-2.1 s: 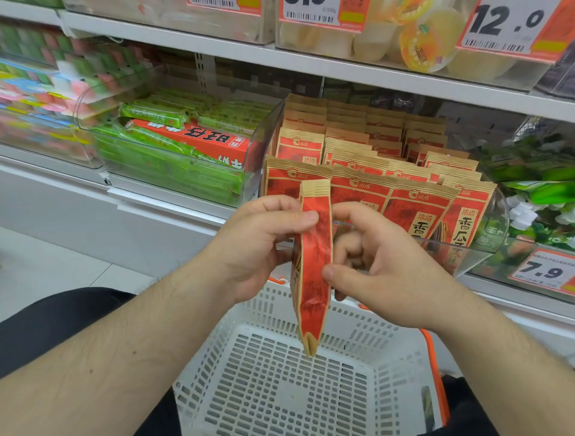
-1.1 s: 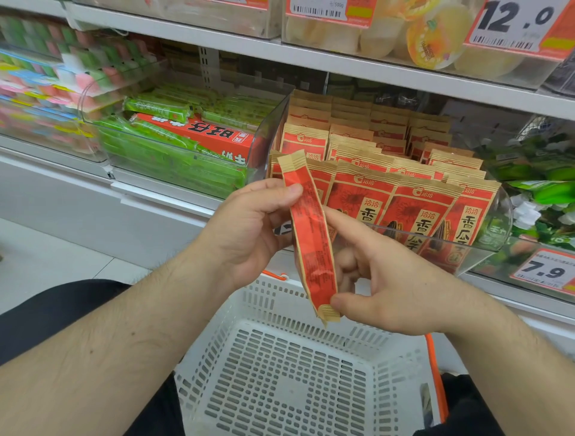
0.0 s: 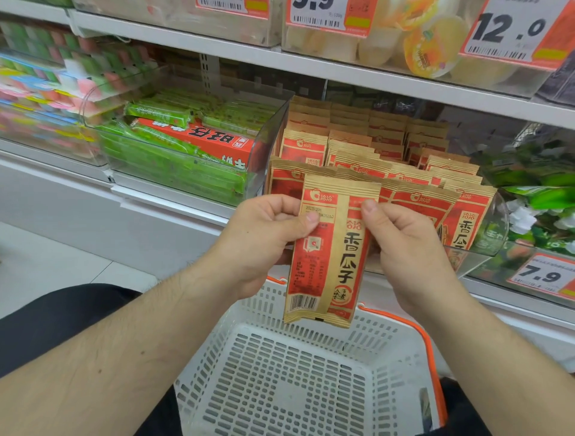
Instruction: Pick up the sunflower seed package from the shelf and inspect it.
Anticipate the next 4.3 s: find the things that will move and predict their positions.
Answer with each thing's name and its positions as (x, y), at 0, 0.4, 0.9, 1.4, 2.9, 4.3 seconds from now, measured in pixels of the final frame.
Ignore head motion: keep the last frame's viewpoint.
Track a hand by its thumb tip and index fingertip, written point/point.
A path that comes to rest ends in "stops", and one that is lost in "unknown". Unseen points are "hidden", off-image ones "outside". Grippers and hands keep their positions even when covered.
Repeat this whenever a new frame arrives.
red and tan sunflower seed packet: (328, 249) (321, 241) (312, 233) (308, 232) (325, 273) (323, 262)
left hand: (318, 218)/(319, 219) (305, 205)/(307, 207) (294, 196)/(299, 195) (290, 191)/(295, 190) (331, 237)/(325, 245) (327, 234)/(317, 235)
right hand: (364, 207)/(340, 224) (346, 226)/(332, 240) (336, 248)/(319, 252) (329, 281)/(313, 248) (335, 245)/(336, 248) (322, 296)/(315, 207)

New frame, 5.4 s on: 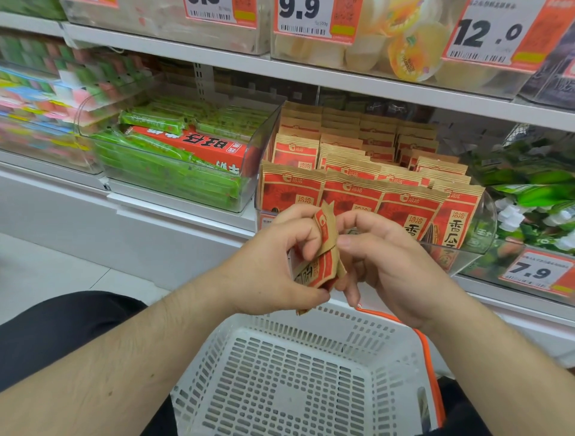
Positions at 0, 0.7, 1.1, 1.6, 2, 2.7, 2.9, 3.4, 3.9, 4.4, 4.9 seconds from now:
red and tan sunflower seed packet: (323, 256) (329, 260) (303, 213) (296, 194) (290, 192) (361, 121) (353, 64) (289, 144) (291, 162) (297, 162) (297, 162)
red and tan sunflower seed packet: (295, 155) (295, 155) (295, 155) (295, 155) (295, 155) (295, 155) (295, 155) (293, 146) (291, 140) (290, 134) (316, 74)
left hand: (326, 293)/(307, 257) (329, 306)/(316, 267) (316, 227)/(295, 196) (294, 186)/(312, 178) (287, 184)/(317, 180) (268, 124)/(271, 117) (284, 177)/(287, 162) (278, 175)/(282, 157) (278, 175)/(280, 161) (279, 177)/(288, 148) (273, 155)/(268, 124)
right hand: (333, 245)/(321, 244) (337, 217)/(329, 245) (313, 287)/(333, 238) (324, 273)/(324, 201) (311, 281)/(321, 201) (363, 126)/(374, 112) (349, 81)/(368, 64) (295, 137)/(300, 119) (311, 159)/(317, 158) (278, 126)/(294, 142) (369, 46)/(362, 58)

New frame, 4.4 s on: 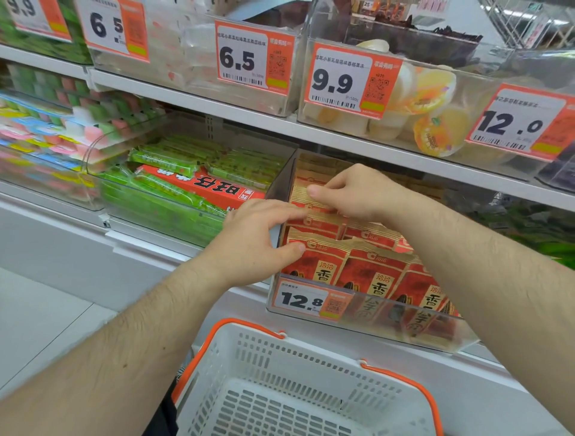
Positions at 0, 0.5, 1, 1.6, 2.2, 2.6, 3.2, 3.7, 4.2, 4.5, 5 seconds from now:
red and tan sunflower seed packet: (316, 200) (362, 160) (459, 208) (400, 356) (407, 383) (390, 388) (390, 379) (390, 382) (387, 384) (391, 413) (390, 417)
left hand: (305, 244)/(311, 210) (304, 226)/(296, 189) (322, 217)/(323, 201) (378, 298)/(388, 303) (387, 308)/(393, 309) (374, 315)/(378, 317) (373, 342)/(377, 345) (371, 340)/(369, 337) (367, 341)/(361, 343) (377, 361)/(373, 369) (395, 369)/(388, 372)
right hand: (302, 188)/(314, 200) (400, 126)/(394, 136) (480, 140)/(473, 147) (404, 284)/(402, 291) (423, 304)/(410, 329) (408, 330)/(405, 363) (405, 355)/(404, 380) (402, 418)/(390, 400) outside/(380, 374) (384, 400)/(381, 371) (389, 374)/(376, 367)

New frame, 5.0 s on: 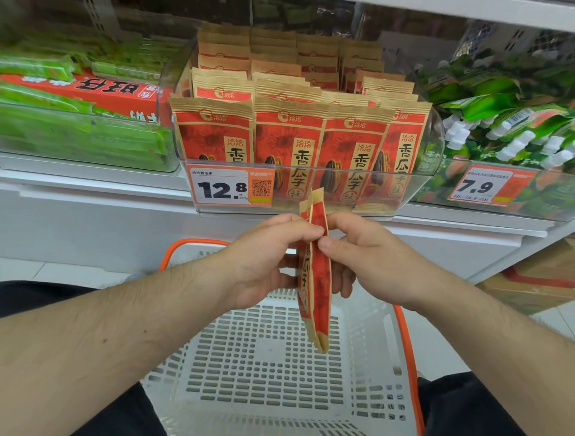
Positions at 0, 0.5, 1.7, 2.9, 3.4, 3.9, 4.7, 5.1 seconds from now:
red and tan sunflower seed packet: (315, 270) (313, 268) (324, 246) (315, 244) (312, 252) (317, 267) (315, 264) (322, 256)
left hand: (323, 231)/(318, 236) (314, 226)/(321, 237) (321, 214)/(321, 210) (295, 203)/(285, 213) (297, 213)/(291, 219) (324, 216)/(311, 229) (311, 214)/(310, 227) (332, 272)/(303, 247)
right hand: (317, 237)/(305, 234) (313, 259)/(313, 250) (299, 279)/(322, 203) (333, 243)/(325, 248) (321, 289)/(308, 229) (322, 228)/(320, 255) (333, 327)/(287, 262) (337, 265)/(305, 212)

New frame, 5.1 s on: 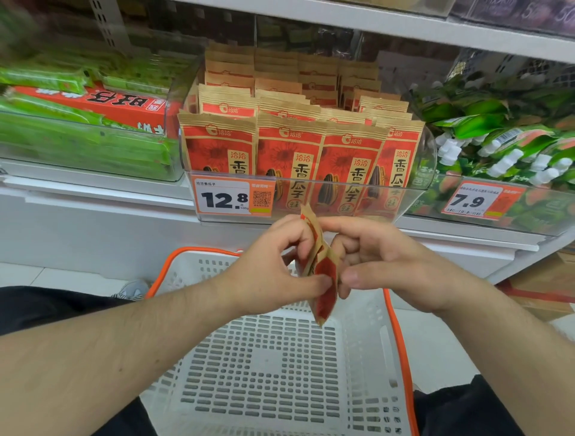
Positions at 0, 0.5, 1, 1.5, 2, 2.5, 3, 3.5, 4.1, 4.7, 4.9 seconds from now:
red and tan sunflower seed packet: (319, 265) (323, 259) (328, 270) (327, 264) (317, 296) (316, 292) (322, 278) (326, 262) (323, 104) (227, 94) (215, 96)
left hand: (328, 280)/(301, 256) (337, 287)/(311, 261) (328, 295)/(312, 272) (324, 238)/(320, 228) (313, 257)/(323, 284) (313, 259)/(323, 284) (337, 319)/(335, 258) (287, 273)/(307, 262) (182, 77)/(191, 99) (203, 127)/(200, 118) (205, 127)/(201, 119)
right hand: (333, 274)/(304, 223) (330, 260)/(318, 234) (332, 231)/(333, 243) (335, 305)/(343, 267) (302, 259)/(290, 305) (307, 253)/(295, 301) (315, 257)/(300, 290) (328, 242)/(305, 263) (359, 102)/(341, 119) (236, 87)/(246, 95) (232, 66)/(242, 82)

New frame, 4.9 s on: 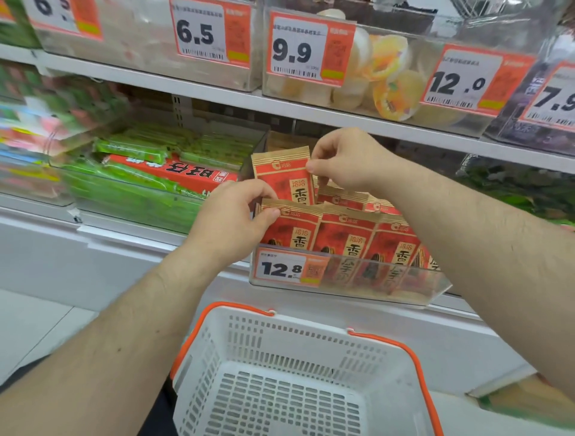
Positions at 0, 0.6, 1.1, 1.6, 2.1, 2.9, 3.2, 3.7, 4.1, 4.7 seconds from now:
red and tan sunflower seed packet: (287, 184) (291, 192) (289, 202) (287, 212) (285, 222) stops
red and tan sunflower seed packet: (289, 236) (289, 236) (289, 216) (310, 223) (368, 316) (363, 335) (357, 335) (362, 361) (367, 364) (362, 359)
left hand: (276, 208)/(277, 204) (277, 209)/(277, 210) (267, 176)/(269, 173) (271, 147)/(266, 152) (356, 271)/(364, 274) (348, 291)/(351, 293) (343, 294)/(344, 294) (385, 325)/(363, 324) (389, 334)/(377, 332) (374, 320)/(378, 332)
right hand: (303, 163)/(310, 175) (294, 188)/(297, 196) (290, 135)/(303, 170) (332, 179)/(341, 204) (389, 259)/(391, 289) (380, 331)/(380, 348) (377, 386)/(363, 331) (370, 339)/(364, 347) (382, 312)/(383, 340) (371, 342)/(362, 330)

